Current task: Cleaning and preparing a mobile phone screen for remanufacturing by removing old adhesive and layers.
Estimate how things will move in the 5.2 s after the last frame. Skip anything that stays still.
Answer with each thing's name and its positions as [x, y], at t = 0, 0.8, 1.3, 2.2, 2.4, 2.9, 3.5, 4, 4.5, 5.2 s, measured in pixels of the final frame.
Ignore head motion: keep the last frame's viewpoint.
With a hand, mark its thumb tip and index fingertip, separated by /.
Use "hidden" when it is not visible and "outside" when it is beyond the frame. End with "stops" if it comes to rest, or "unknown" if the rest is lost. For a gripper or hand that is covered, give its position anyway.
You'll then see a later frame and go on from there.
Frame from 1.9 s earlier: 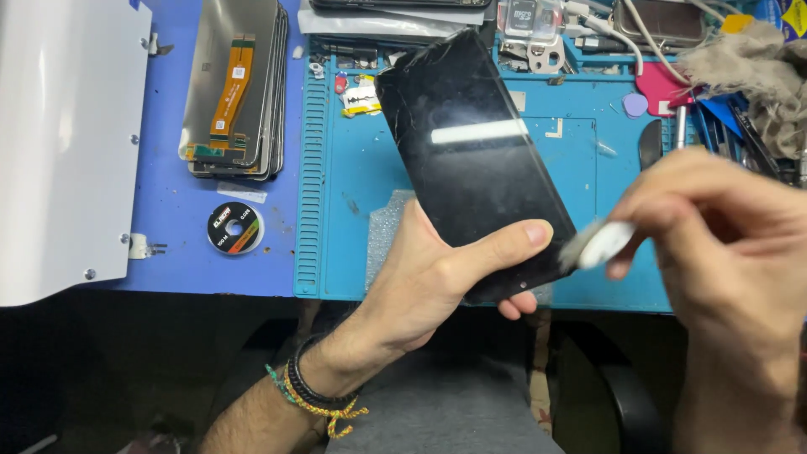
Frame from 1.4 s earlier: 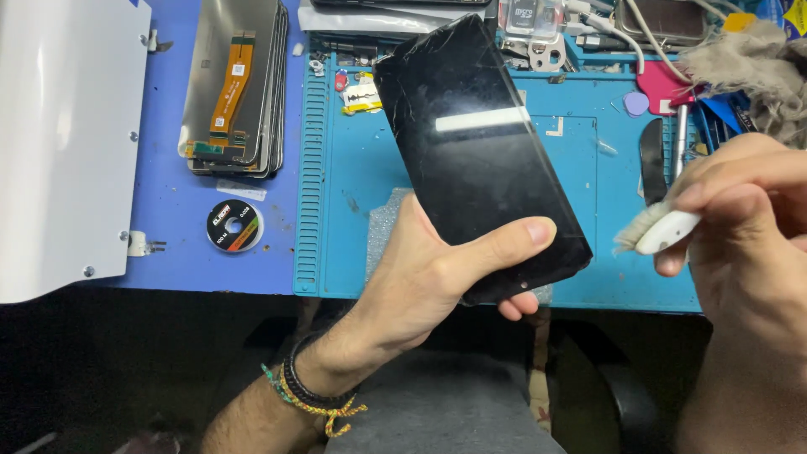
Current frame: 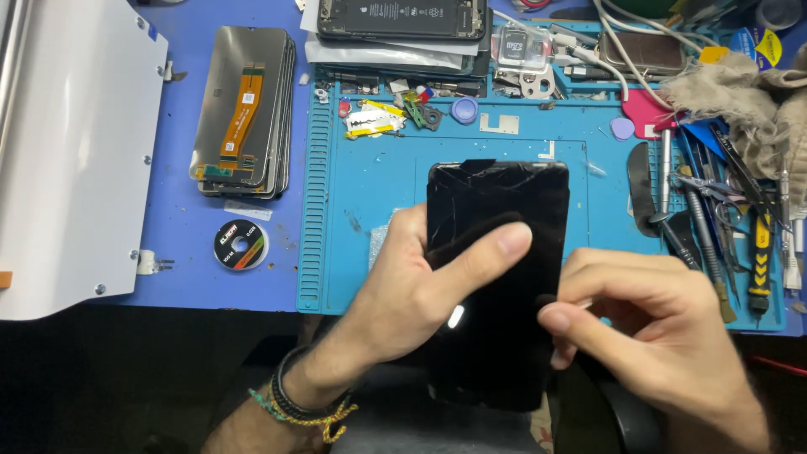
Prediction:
cracked phone screen: [494, 285] [509, 341] [495, 329] [538, 330] [540, 331] [534, 336] [533, 344] [520, 334] [513, 327] [517, 346]
small white brush: [580, 305] [665, 174] [639, 194] [637, 220] [650, 222] [634, 220] [651, 223] [670, 196] [605, 216] [591, 226]
left hand: [514, 239]/[525, 238] [553, 303]/[568, 308] [533, 284]/[561, 284] [529, 282]/[583, 275] [527, 290]/[573, 288] [530, 286]/[575, 285] [538, 297]/[584, 292] [543, 282]/[572, 284] [538, 276]/[564, 277] [550, 301]/[570, 305]
right hand: [550, 316]/[555, 325] [707, 181]/[684, 197] [711, 180]/[686, 197] [680, 208]/[671, 214] [675, 222]/[669, 226] [633, 209]/[617, 202] [617, 217]/[603, 223] [709, 190]/[706, 176] [622, 217]/[644, 198] [626, 232]/[604, 225]

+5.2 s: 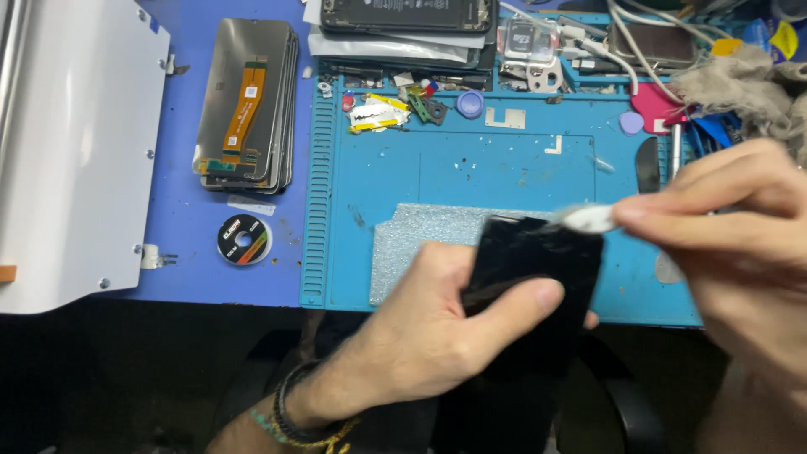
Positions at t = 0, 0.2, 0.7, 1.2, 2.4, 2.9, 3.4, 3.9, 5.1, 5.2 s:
cracked phone screen: [520, 343] [508, 347] [529, 350] [515, 347] [513, 355] [523, 344] [527, 342] [491, 311] [463, 380] [480, 346]
small white brush: [598, 218] [657, 193] [536, 248] [560, 225] [567, 197] [683, 213] [679, 220] outside [789, 195] [789, 195]
left hand: [555, 297]/[575, 300] [534, 291]/[562, 301] [557, 301]/[547, 313] [546, 300]/[567, 313] [535, 303]/[559, 292] [542, 297]/[558, 322] [545, 296]/[567, 313] [503, 244]/[549, 231] [575, 396]/[447, 331] [564, 292]/[463, 277]
right hand: [634, 223]/[611, 217] [698, 216]/[687, 202] [608, 233]/[576, 221] [595, 239]/[569, 222] [602, 208]/[589, 202] [715, 221]/[705, 214] [710, 225]/[702, 223] outside [544, 328]/[536, 274] [576, 295]/[563, 248]

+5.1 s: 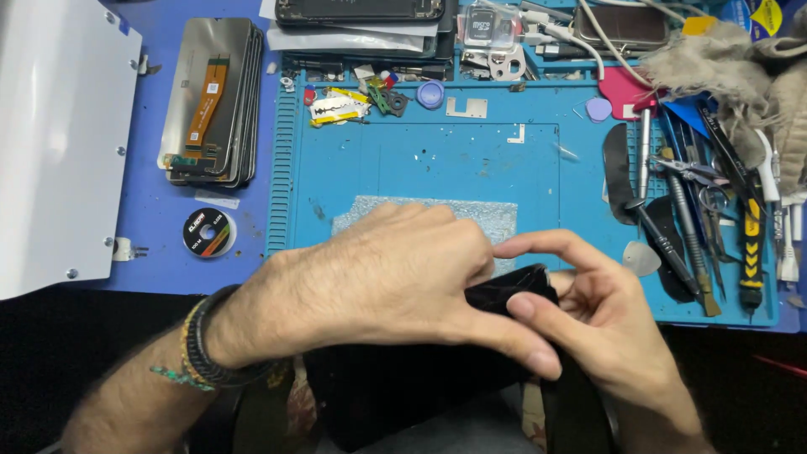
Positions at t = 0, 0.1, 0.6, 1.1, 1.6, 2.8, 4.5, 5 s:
cracked phone screen: [429, 356] [451, 324] [484, 230] [476, 232] [469, 230] [435, 240] [436, 263] [416, 236]
black tweezers: [725, 151] [725, 151] hidden hidden hidden hidden [750, 167] [672, 241]
left hand: [528, 375]/[410, 307] [516, 269]/[428, 253] [436, 307]/[341, 129] [418, 305]/[342, 127] [429, 292]/[340, 110] [357, 265]/[359, 244] [460, 320]/[511, 272] [487, 287]/[499, 268]
right hand: [520, 309]/[516, 254] [550, 276]/[542, 227] [568, 209]/[576, 184] [581, 223]/[593, 178] [564, 218]/[571, 176] [512, 296]/[493, 268] [765, 208]/[790, 190] unknown

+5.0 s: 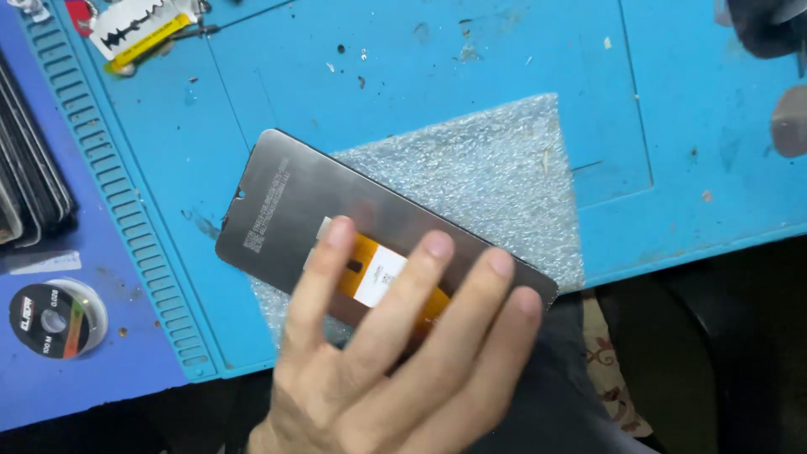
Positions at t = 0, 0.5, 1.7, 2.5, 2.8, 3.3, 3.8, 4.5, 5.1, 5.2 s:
cracked phone screen: [378, 262] [364, 266] [406, 294] [399, 284] [398, 281] [402, 282] [404, 282] [402, 285] stops
black tweezers: outside [699, 229] [589, 287] [578, 284] [575, 284] [575, 286] [577, 284] [572, 287] stops
left hand: [513, 315]/[529, 294] [479, 321]/[515, 337] [528, 323]/[526, 346] [518, 313]/[518, 340] [513, 310]/[516, 335] [515, 314]/[521, 335] [517, 311]/[524, 333] [523, 321]/[524, 337] stops

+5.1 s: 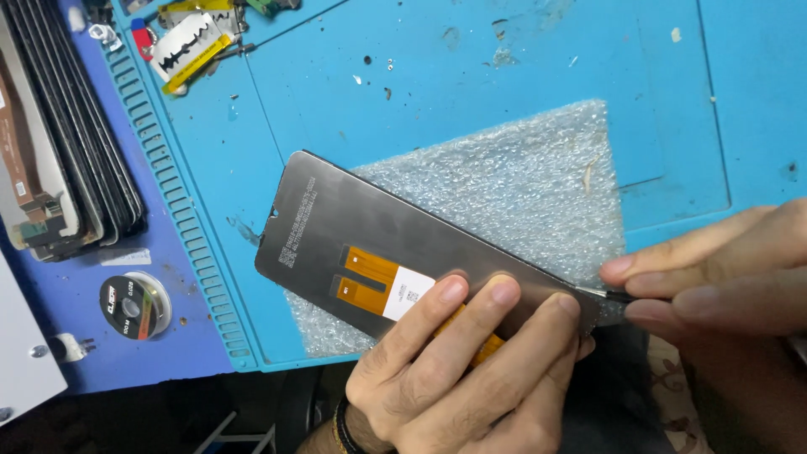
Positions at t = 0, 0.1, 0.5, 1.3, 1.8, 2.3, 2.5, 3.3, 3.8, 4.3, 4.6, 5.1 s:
black tweezers: [641, 299] [641, 300] [638, 297] [635, 296] [746, 342] [788, 317] [775, 322] [684, 307] [671, 300] [695, 287] [677, 283] [707, 291]
left hand: [560, 328]/[553, 353] [559, 329]/[553, 354] [556, 329]/[556, 354] [562, 335]/[550, 361] [562, 344]/[546, 361] [553, 353]/[542, 366] [540, 355]/[539, 366] [536, 355]/[534, 371] [521, 356]/[531, 369] [529, 358]/[530, 375] [528, 359]/[528, 370] [513, 356]/[524, 371]
right hand: [642, 312]/[675, 271] [663, 310]/[674, 279] [631, 304]/[673, 273] [622, 302]/[663, 278] [630, 314]/[686, 298] [658, 281]/[687, 274] [658, 284]/[694, 271] [679, 285]/[712, 290] [675, 285]/[701, 300] [707, 274]/[738, 283] [692, 277]/[728, 274] [712, 273]/[741, 286]

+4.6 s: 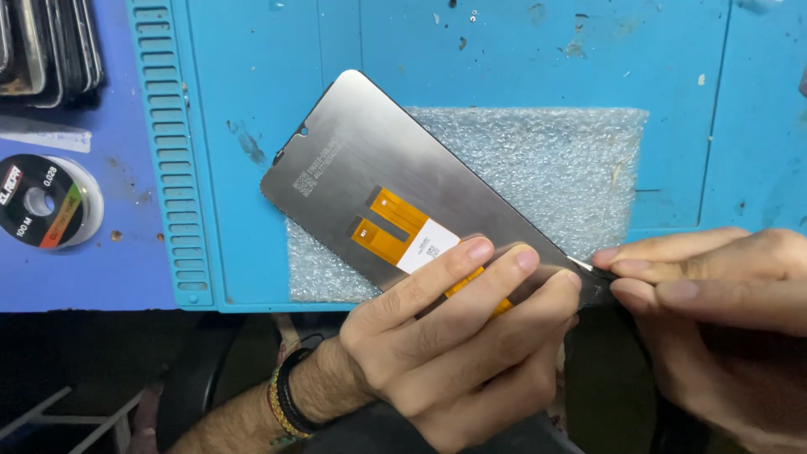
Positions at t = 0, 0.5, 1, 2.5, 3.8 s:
black tweezers: [627, 280] [636, 291] [630, 290] [641, 291] [631, 287]
right hand: [631, 278]/[675, 275] [637, 279]/[666, 288] [628, 286]/[655, 292] [647, 282]/[661, 294] [646, 279]/[663, 294]

